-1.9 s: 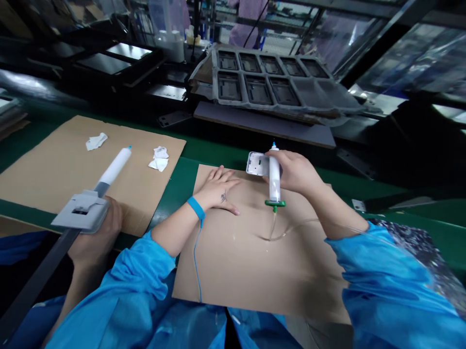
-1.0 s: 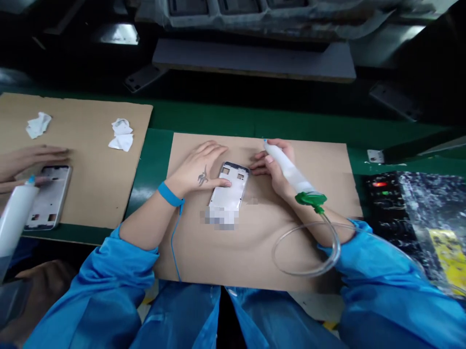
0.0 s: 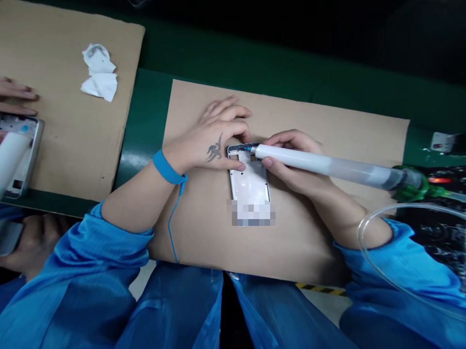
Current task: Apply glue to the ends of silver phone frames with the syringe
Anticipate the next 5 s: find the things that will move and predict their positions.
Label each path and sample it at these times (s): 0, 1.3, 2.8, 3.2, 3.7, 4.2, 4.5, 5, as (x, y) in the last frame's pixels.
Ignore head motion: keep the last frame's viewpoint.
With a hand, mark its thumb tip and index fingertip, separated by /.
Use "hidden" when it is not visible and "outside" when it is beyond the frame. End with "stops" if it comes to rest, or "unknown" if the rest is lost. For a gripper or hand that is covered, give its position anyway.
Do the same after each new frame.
white glue syringe with green cap: (331, 167) (330, 166) (339, 163) (339, 163) (337, 163) (331, 163) (338, 162) (320, 201)
left hand: (250, 174)/(244, 148) (247, 174)/(244, 149) (248, 174)/(244, 149) (248, 176)/(245, 149) (247, 175)/(245, 148) (248, 173)/(245, 148) (248, 174)/(244, 148) (242, 131)/(238, 108)
right hand: (259, 159)/(267, 148) (257, 161)/(266, 151) (261, 159)/(272, 151) (261, 157)/(272, 150) (260, 155)/(271, 147) (258, 156)/(268, 148) (259, 154)/(271, 147) (268, 187)/(266, 154)

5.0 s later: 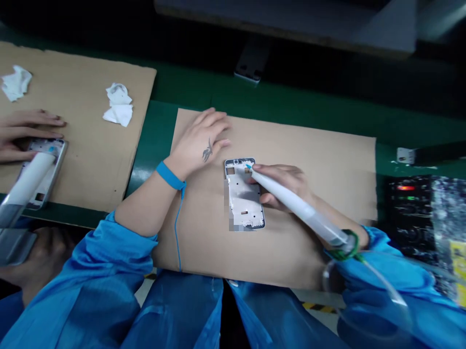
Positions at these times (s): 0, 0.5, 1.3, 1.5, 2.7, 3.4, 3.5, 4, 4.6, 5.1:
white glue syringe with green cap: (302, 208) (352, 128) (274, 100) (281, 101) (326, 171) (318, 182) (315, 186) (308, 185) stops
silver phone frame: (244, 194) (340, 106) (451, 123) stops
silver phone frame: (253, 60) (253, 60) (279, 58) (281, 70) (271, 197) (254, 199) (250, 198) (241, 199) stops
left hand: (237, 151)/(233, 131) (230, 174)/(224, 119) (214, 145)/(216, 107) (219, 157)/(215, 109) (249, 179)/(250, 136) (249, 185)/(237, 163) (248, 186)/(240, 163) stops
right hand: (260, 197)/(257, 169) (336, 114)/(367, 89) (260, 100)/(292, 66) (269, 97)/(299, 74) (301, 147)/(289, 122) (261, 174)/(264, 167) (259, 175)/(263, 168) (256, 175)/(261, 167) stops

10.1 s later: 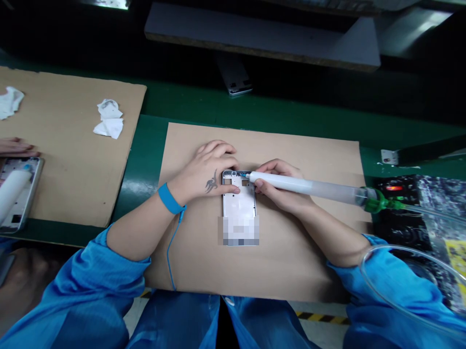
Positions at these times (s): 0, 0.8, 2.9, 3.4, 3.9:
white glue syringe with green cap: (310, 188) (286, 190) (286, 190) (296, 194) (291, 183)
silver phone frame: (240, 207) (276, 164) (450, 96) stops
silver phone frame: (234, 74) (234, 74) (250, 165) (238, 184) (237, 201)
left hand: (245, 194)/(237, 173) (221, 157)/(209, 132) (203, 145)/(202, 145) (221, 162)/(228, 141) (236, 190)/(232, 159)
right hand: (252, 180)/(258, 176) (257, 165)/(265, 141) (262, 186)/(283, 158) (269, 185)/(281, 161) (263, 167)/(266, 149)

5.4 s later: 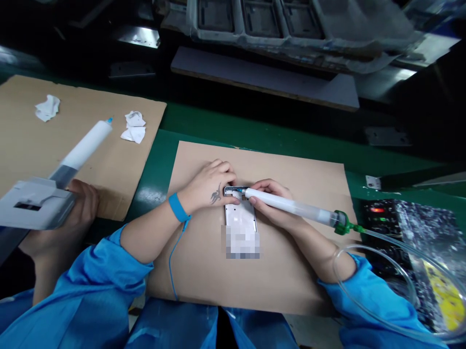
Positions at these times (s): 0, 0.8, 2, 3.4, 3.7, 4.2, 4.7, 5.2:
white glue syringe with green cap: (293, 207) (292, 207) (296, 208) (302, 205) stops
silver phone frame: (241, 222) (241, 222) (241, 221) (248, 219) (248, 219) (249, 218) stops

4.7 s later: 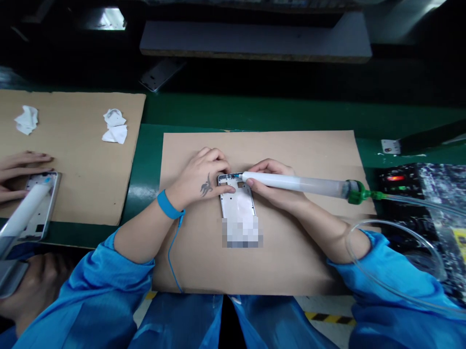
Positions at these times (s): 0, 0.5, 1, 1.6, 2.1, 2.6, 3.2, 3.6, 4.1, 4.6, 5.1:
white glue syringe with green cap: (299, 183) (299, 184) (300, 183) (278, 217) (269, 189) (259, 175) (217, 113) (263, 115) (283, 142) (309, 163) (295, 177)
silver phone frame: (238, 209) (239, 210) (239, 210) (230, 214) (307, 98) stops
silver phone frame: (162, 74) (162, 74) (162, 74) (162, 74) (162, 74) (162, 74) (184, 93) (228, 108) (231, 137) (217, 205) (221, 206)
left hand: (242, 193)/(228, 176) (244, 193)/(229, 177) (241, 194)/(229, 177) (220, 163)/(206, 143) (218, 160)/(206, 142) (223, 182)/(211, 146) (226, 185)/(213, 149) (227, 188)/(214, 150) (217, 153)/(201, 140) (226, 190)/(223, 146) (238, 199)/(226, 175)
right hand: (243, 181)/(251, 176) (243, 181)/(250, 176) (244, 181)/(253, 177) (237, 202)/(232, 185) (252, 163)/(250, 147) (235, 159)/(232, 141) (203, 109)/(209, 89) (241, 119)/(269, 90) (252, 149)/(273, 113) (295, 148)/(269, 137) (242, 179)/(248, 173)

